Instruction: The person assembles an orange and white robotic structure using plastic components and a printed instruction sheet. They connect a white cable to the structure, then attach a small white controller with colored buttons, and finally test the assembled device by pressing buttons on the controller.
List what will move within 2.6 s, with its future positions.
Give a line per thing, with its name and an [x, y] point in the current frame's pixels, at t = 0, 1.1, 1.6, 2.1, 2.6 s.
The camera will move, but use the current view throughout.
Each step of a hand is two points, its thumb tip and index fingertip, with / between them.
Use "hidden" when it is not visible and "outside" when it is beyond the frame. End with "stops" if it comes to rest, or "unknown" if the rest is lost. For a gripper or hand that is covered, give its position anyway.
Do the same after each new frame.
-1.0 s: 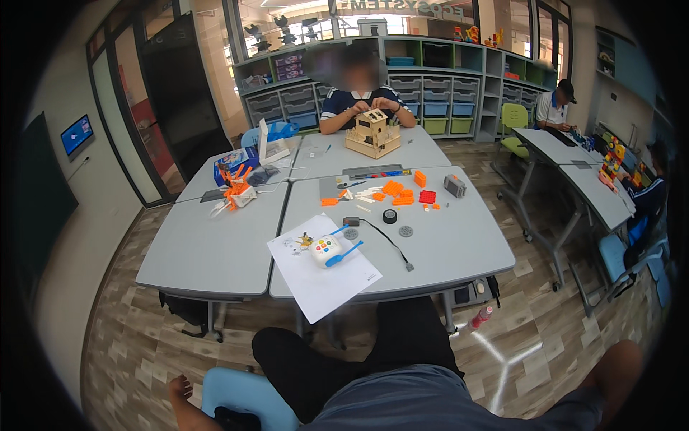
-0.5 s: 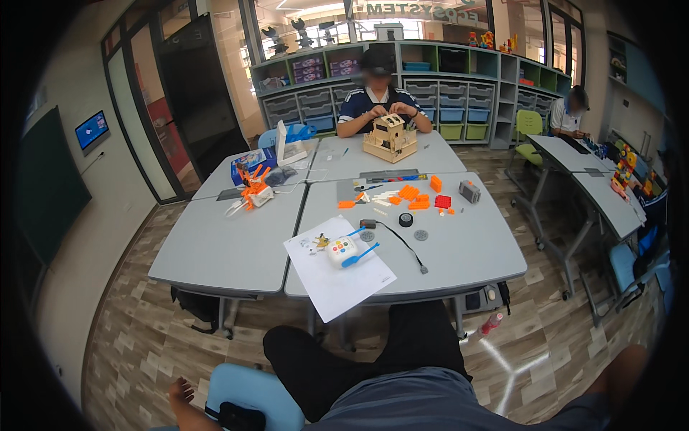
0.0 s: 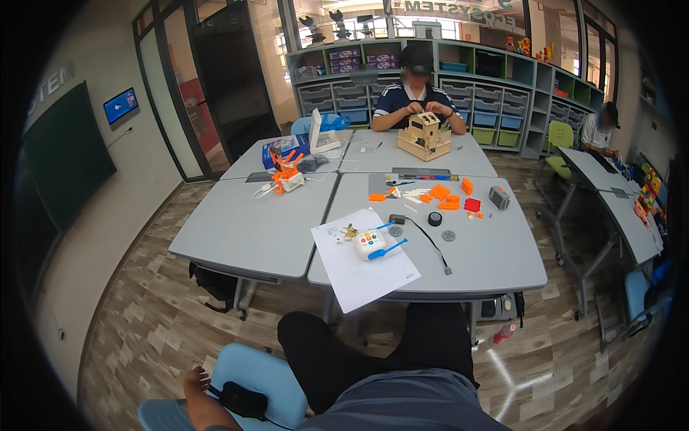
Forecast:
left hand: [198, 364]/[203, 368] [211, 386]/[217, 390] [203, 396]/[210, 399] [207, 400]/[214, 405] [219, 360]/[216, 362]

